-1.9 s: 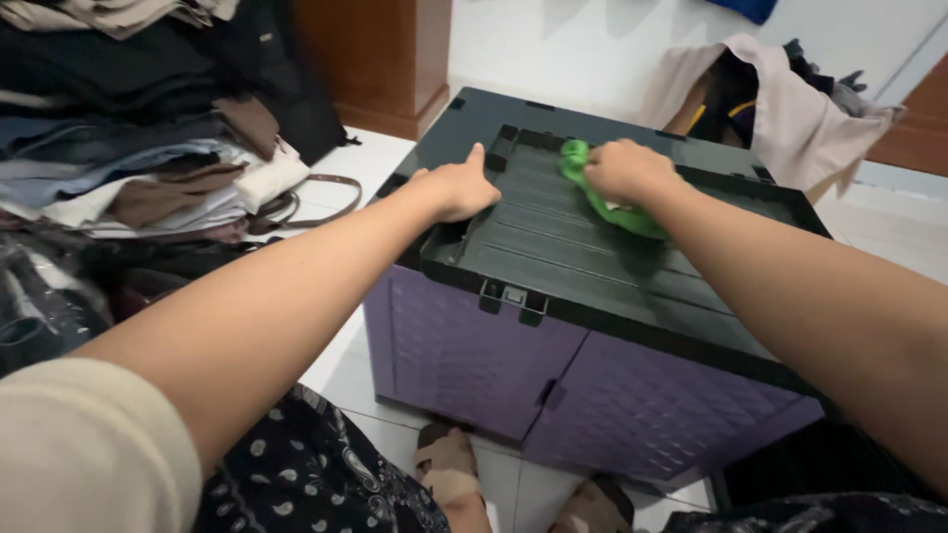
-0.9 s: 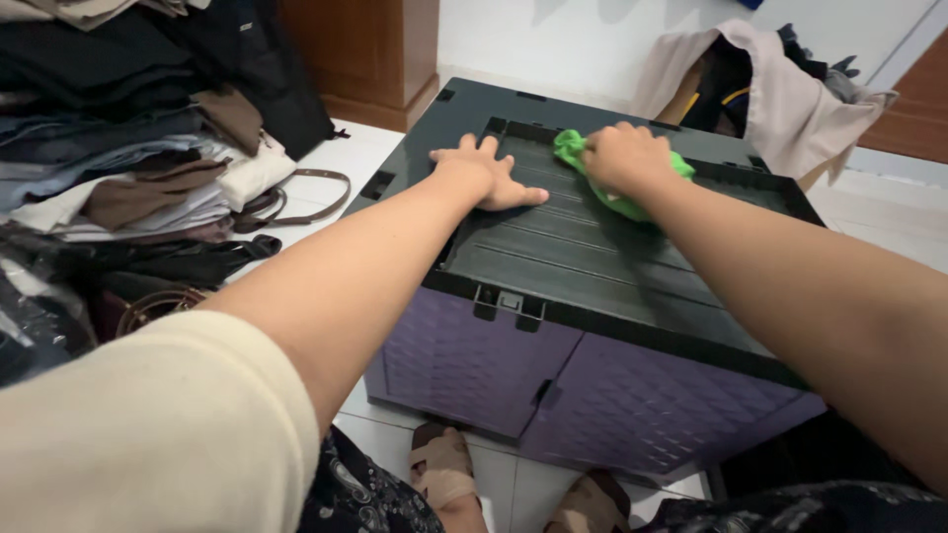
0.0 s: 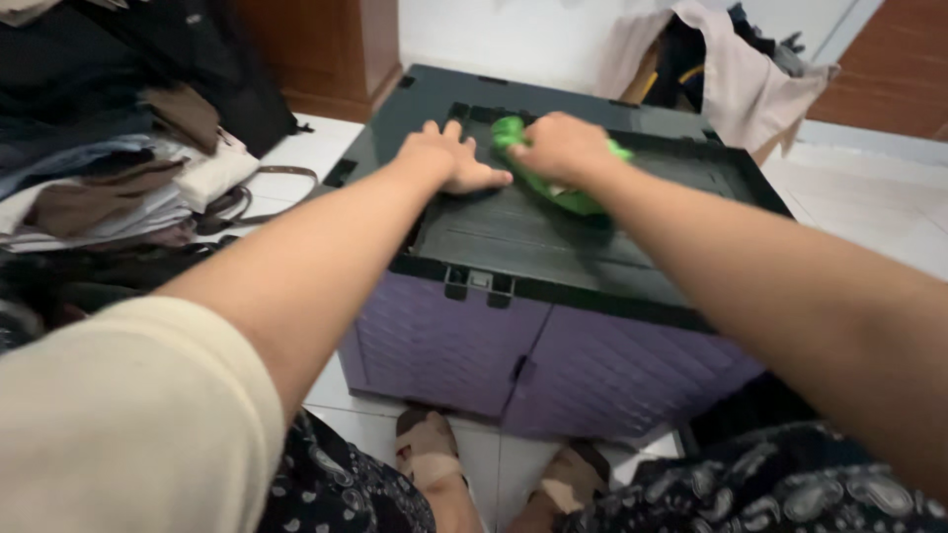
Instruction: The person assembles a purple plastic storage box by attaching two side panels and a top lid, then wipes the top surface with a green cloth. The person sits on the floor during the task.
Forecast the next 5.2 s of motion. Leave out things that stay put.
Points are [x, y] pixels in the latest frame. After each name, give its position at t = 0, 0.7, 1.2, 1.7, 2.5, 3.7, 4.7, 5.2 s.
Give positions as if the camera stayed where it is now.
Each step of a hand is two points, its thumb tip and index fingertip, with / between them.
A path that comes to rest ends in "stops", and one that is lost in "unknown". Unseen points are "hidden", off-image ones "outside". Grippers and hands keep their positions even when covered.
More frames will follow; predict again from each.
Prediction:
green cloth: [560, 175] [746, 185] [714, 228] [721, 206] [681, 199] [749, 209] [774, 244] [747, 199]
left hand: [507, 181]/[468, 146] [507, 187]/[463, 144] [512, 197]/[461, 156] [513, 195]/[468, 146] [519, 196]/[472, 145] [523, 195]/[483, 131] [527, 199]/[472, 164] [531, 199]/[478, 165]
right hand: [520, 154]/[534, 156] [714, 162]/[733, 155] [674, 197]/[689, 199] [707, 184]/[717, 180] [665, 185]/[672, 187] [716, 170]/[733, 156] [732, 218]/[761, 202] [706, 179]/[730, 173]

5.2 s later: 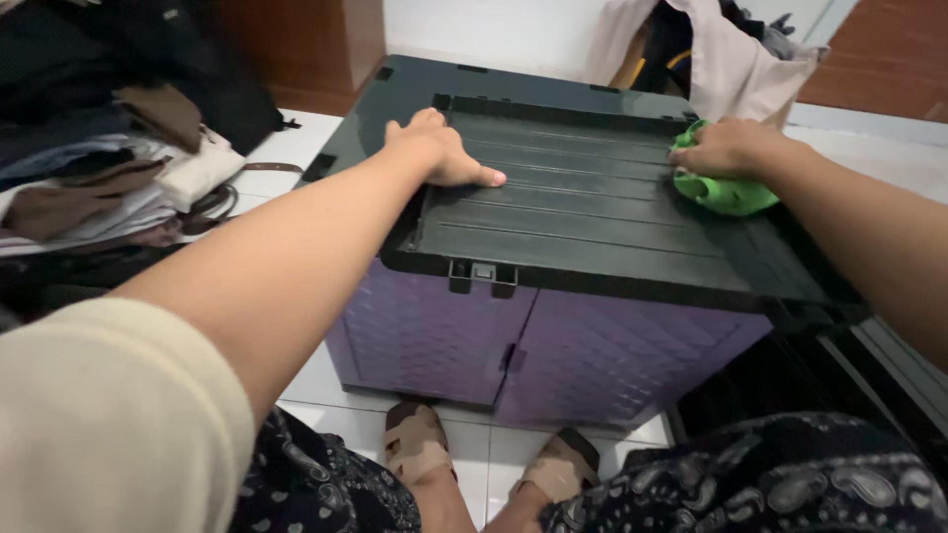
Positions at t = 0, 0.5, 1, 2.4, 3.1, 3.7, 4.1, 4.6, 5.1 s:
green cloth: [723, 181] [689, 236] [734, 244] [616, 248] [625, 252] [723, 228] [522, 222] [729, 212] [504, 172]
left hand: [503, 185]/[450, 152] [510, 185]/[456, 149] [510, 184]/[457, 152] [516, 184]/[454, 143] [515, 181]/[455, 142] [505, 132]/[465, 122] [499, 109]/[466, 131] [463, 74]/[443, 86] [424, 64]/[436, 88]
right hand: [682, 161]/[706, 155] [651, 231]/[661, 207] [690, 229]/[739, 220] [587, 255]/[541, 248] [609, 252]/[556, 252] [683, 213]/[670, 191] [485, 216]/[467, 196] [689, 189]/[695, 180] [458, 156]/[460, 122]

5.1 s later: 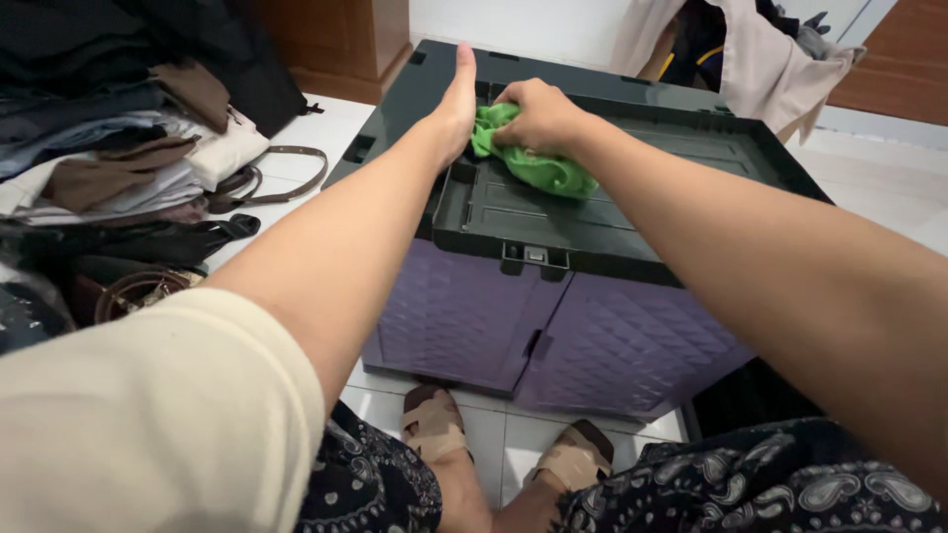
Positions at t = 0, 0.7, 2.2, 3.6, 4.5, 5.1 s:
green cloth: [533, 157] [537, 169] [546, 152] [615, 189] [746, 183] [553, 141]
left hand: [455, 46]/[462, 72] [456, 43]/[468, 69] [492, 53]/[471, 100] [505, 138]/[477, 98] [506, 137]/[481, 103] [494, 138]/[477, 110]
right hand: [489, 140]/[491, 106] [489, 154]/[472, 130] [500, 131]/[493, 105] [568, 161]/[568, 140] [712, 156]/[729, 139] [535, 122]/[532, 102]

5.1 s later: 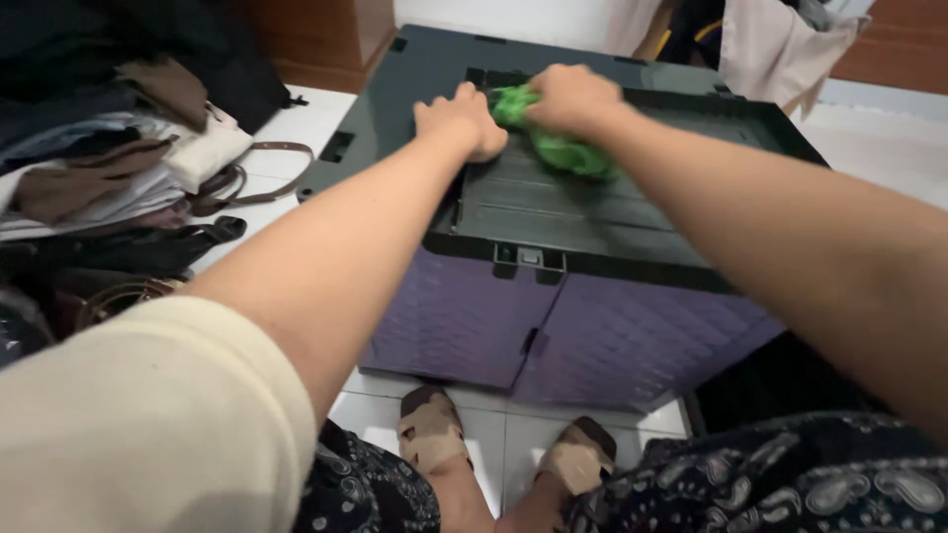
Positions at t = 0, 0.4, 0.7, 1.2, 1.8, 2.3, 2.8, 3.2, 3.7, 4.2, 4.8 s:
green cloth: [557, 136] [754, 152] [577, 128] [714, 140] [562, 132] [778, 147] [611, 163] [801, 194] [581, 181] [736, 203] [795, 240]
left hand: [492, 134]/[475, 103] [486, 131]/[473, 94] [490, 134]/[474, 99] [501, 135]/[478, 96] [510, 135]/[494, 102] [500, 130]/[478, 89] [509, 136]/[483, 99] [523, 132]/[490, 102] [539, 66]/[492, 96] [529, 47]/[489, 92] [524, 47]/[490, 90]
right hand: [538, 116]/[534, 93] [708, 123]/[741, 113] [547, 108]/[543, 90] [691, 111]/[696, 97] [520, 103]/[515, 84] [752, 124]/[780, 102] [582, 137]/[582, 119] [756, 157]/[787, 146] [547, 156]/[543, 135] [696, 179]/[716, 165] [746, 216]/[720, 201]

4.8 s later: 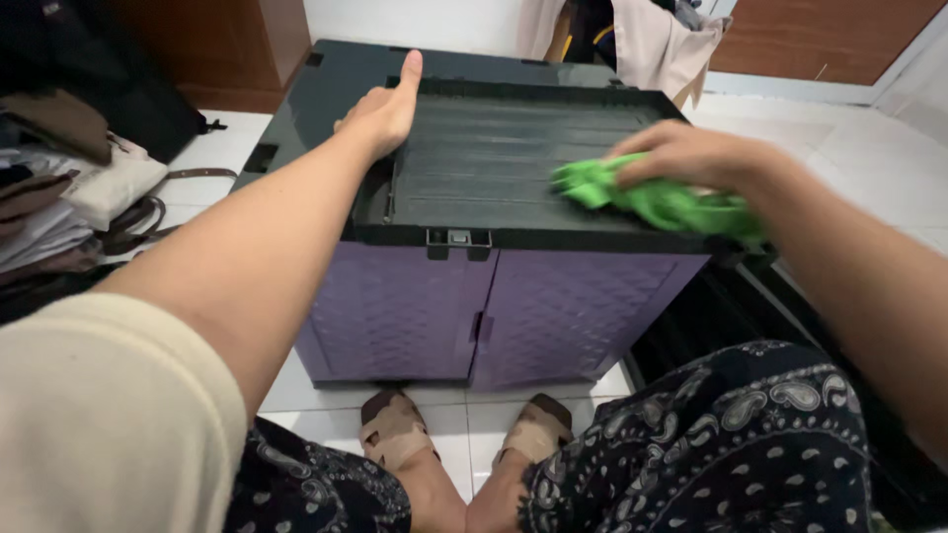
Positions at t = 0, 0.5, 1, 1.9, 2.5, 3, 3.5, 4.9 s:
green cloth: [659, 200] [481, 198] [596, 195] [484, 212] [511, 206] [480, 205] [684, 218] [491, 187]
left hand: [412, 53]/[393, 95] [425, 63]/[400, 101] [421, 63]/[397, 101] [418, 68]/[396, 106] [423, 82]/[390, 100] [441, 126]/[393, 104] [438, 139]/[396, 106] [442, 142]/[395, 97]
right hand: [618, 185]/[600, 176] [434, 186]/[413, 169] [554, 182]/[547, 159] [450, 210]/[400, 210] [471, 211]/[428, 203] [459, 212]/[419, 201] [650, 211]/[622, 210] [444, 180]/[427, 150]

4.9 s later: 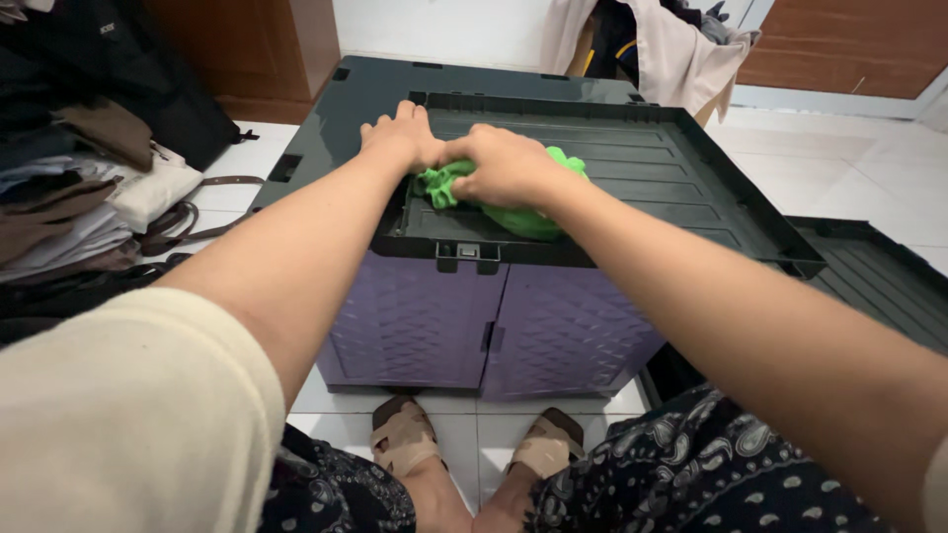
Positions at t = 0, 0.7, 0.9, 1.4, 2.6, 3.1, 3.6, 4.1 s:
green cloth: [507, 200] [561, 199] [494, 190] [680, 174] [640, 151] [457, 134] [481, 126] [467, 123]
left hand: [460, 156]/[415, 112] [458, 128]/[415, 108] [446, 114]/[412, 110] [451, 130]/[415, 111] [446, 148]/[415, 113] [419, 126]/[412, 121] [390, 115]/[375, 95] [394, 117]/[379, 93]
right hand: [460, 193]/[444, 164] [508, 195]/[513, 154] [443, 175]/[438, 144] [635, 149]/[662, 124] [623, 121]/[639, 107] [419, 104]/[422, 84] [436, 98]/[426, 83] [421, 103]/[409, 89]

